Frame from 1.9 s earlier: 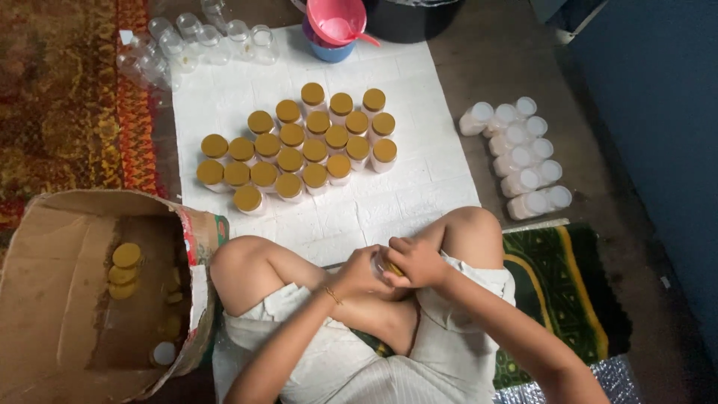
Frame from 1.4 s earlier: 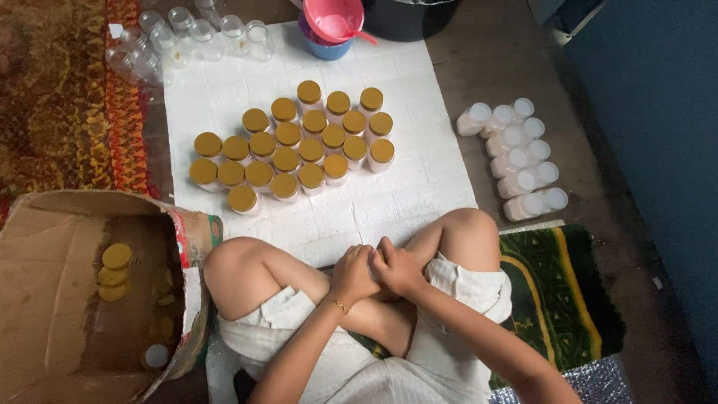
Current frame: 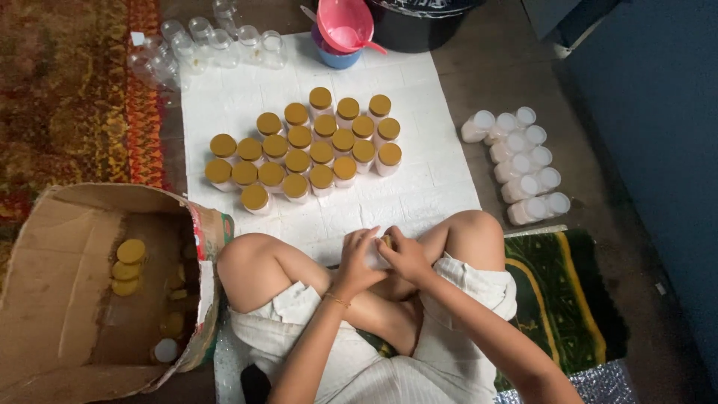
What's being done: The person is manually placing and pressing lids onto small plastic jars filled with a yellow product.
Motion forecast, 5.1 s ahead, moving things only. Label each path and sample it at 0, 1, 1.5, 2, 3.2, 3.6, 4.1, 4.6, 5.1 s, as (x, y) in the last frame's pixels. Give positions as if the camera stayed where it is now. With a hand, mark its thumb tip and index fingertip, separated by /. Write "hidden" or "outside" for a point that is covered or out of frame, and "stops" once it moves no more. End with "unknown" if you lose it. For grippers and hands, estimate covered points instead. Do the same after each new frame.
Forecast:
filled plastic jar with gold lid: (378, 251) (369, 252) (381, 262) (377, 261) (383, 255) (382, 264) (383, 267) (380, 269) (375, 264)
left hand: (385, 276)/(380, 228) (379, 242)/(366, 238) (395, 284)/(382, 255) (374, 268)/(383, 244) (395, 281)/(381, 240) (384, 278)/(382, 254) (386, 292)/(391, 250) (384, 297)/(382, 262) (362, 267)/(379, 243)
right hand: (375, 244)/(384, 239) (385, 235)/(380, 248) (376, 272)/(385, 248) (386, 247)/(384, 249) (393, 261)/(396, 237) (376, 267)/(385, 253) (389, 261)/(392, 251) (376, 272)/(384, 254) (383, 248)/(379, 253)

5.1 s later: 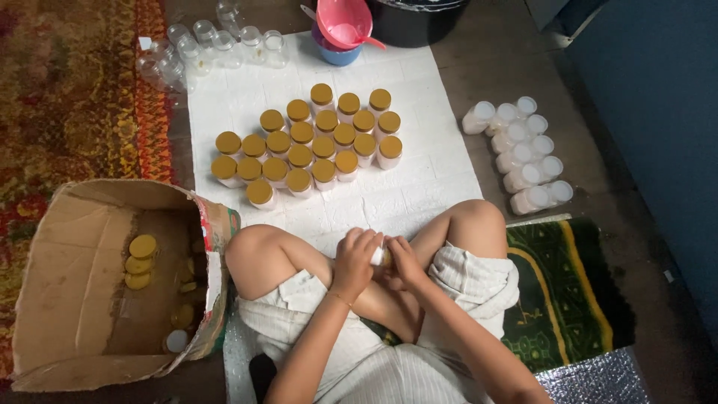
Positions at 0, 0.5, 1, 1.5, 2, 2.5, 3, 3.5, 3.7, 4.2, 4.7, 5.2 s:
filled plastic jar with gold lid: (378, 256) (380, 258) (386, 261) (392, 260) (378, 251) (383, 260) (382, 255) (385, 251) (384, 250) (376, 256) (376, 256) (381, 261)
left hand: (365, 259)/(382, 235) (394, 281)/(378, 247) (380, 272)/(383, 246) (398, 285)/(395, 248) (367, 258)/(377, 236) (385, 255)/(384, 246) (399, 277)/(386, 238) (370, 243)/(376, 232) (381, 255)/(378, 240) (376, 272)/(375, 245) (374, 265)/(373, 240) (378, 283)/(379, 250)
right hand: (386, 240)/(383, 246) (390, 266)/(391, 242) (399, 238)/(395, 254) (394, 259)/(393, 242) (385, 232)/(384, 240) (390, 264)/(386, 234) (393, 242)/(394, 240) (395, 246)/(396, 234) (398, 258)/(396, 228) (378, 250)/(385, 244) (403, 236)/(398, 257) (381, 253)/(387, 249)

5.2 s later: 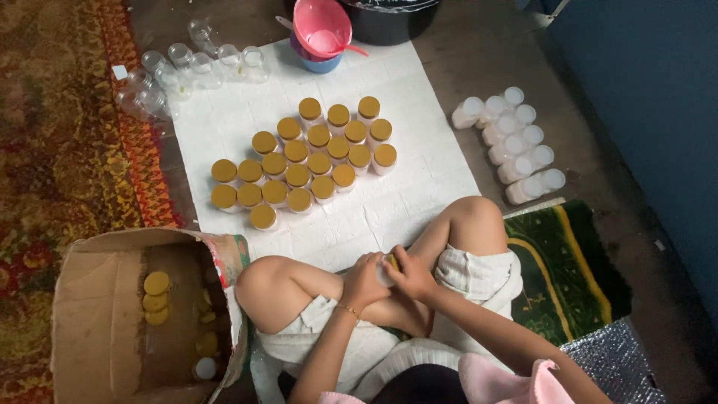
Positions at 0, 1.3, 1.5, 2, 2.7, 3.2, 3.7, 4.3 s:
filled plastic jar with gold lid: (386, 270) (391, 281) (390, 279) (396, 282) (389, 269) (390, 273) (395, 269) (402, 276)
left hand: (385, 292)/(383, 259) (394, 300)/(393, 268) (405, 300)/(392, 276) (390, 290)/(398, 263) (382, 278)/(387, 260) (393, 291)/(392, 265) (400, 284)/(392, 260) (408, 281)/(403, 256)
right hand: (385, 263)/(391, 257) (386, 283)/(389, 264) (388, 269)/(393, 267) (401, 261)/(400, 287) (389, 260)/(394, 263) (391, 267)/(393, 266) (419, 244)/(407, 273) (406, 256)/(403, 267)

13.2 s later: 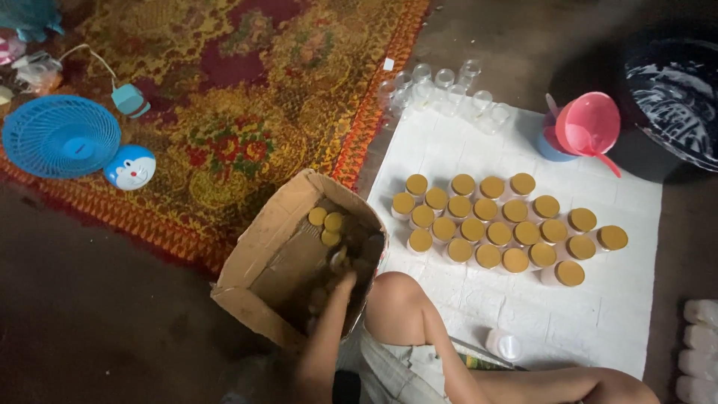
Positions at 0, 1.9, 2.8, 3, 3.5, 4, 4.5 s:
filled translucent plastic jar: (504, 343) (504, 343) (504, 343) (504, 343) (504, 343) (491, 352) (567, 360)
gold screw lid: hidden (420, 293) (505, 352) (502, 348) (500, 350) (501, 354) (584, 373)
left hand: (348, 255)/(345, 243) (417, 320)/(430, 279) (500, 348)/(488, 333) (498, 348)/(488, 337) (496, 349)/(483, 339) (484, 316)/(477, 326) (539, 336)/(549, 335)

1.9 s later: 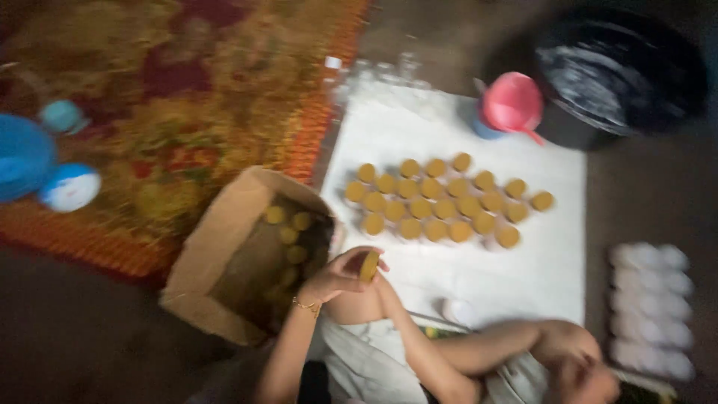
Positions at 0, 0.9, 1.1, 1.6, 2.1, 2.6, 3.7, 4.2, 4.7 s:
filled translucent plastic jar: (457, 310) (457, 310) (457, 310) (457, 310) (447, 315) (500, 304) (506, 358) (508, 351) (489, 323)
gold screw lid: (369, 266) (460, 314) (458, 312) (457, 313) (457, 317) (515, 313) (540, 363) (516, 343) (491, 314)
left hand: (368, 291)/(378, 252) (456, 311)/(445, 300) (455, 311)/(446, 304) (453, 314)/(442, 307) (440, 285)/(436, 296) (480, 290)/(491, 289) (455, 352)/(491, 347) (486, 370)/(496, 344) (478, 338)/(481, 301)
right hand: (553, 385)/(555, 371) (464, 318)/(468, 304) (464, 314)/(468, 306) (466, 315)/(469, 310) (456, 327)/(461, 295) (502, 324)/(514, 288) (531, 390)/(517, 325) (502, 349)/(512, 330) (486, 309)/(486, 314)

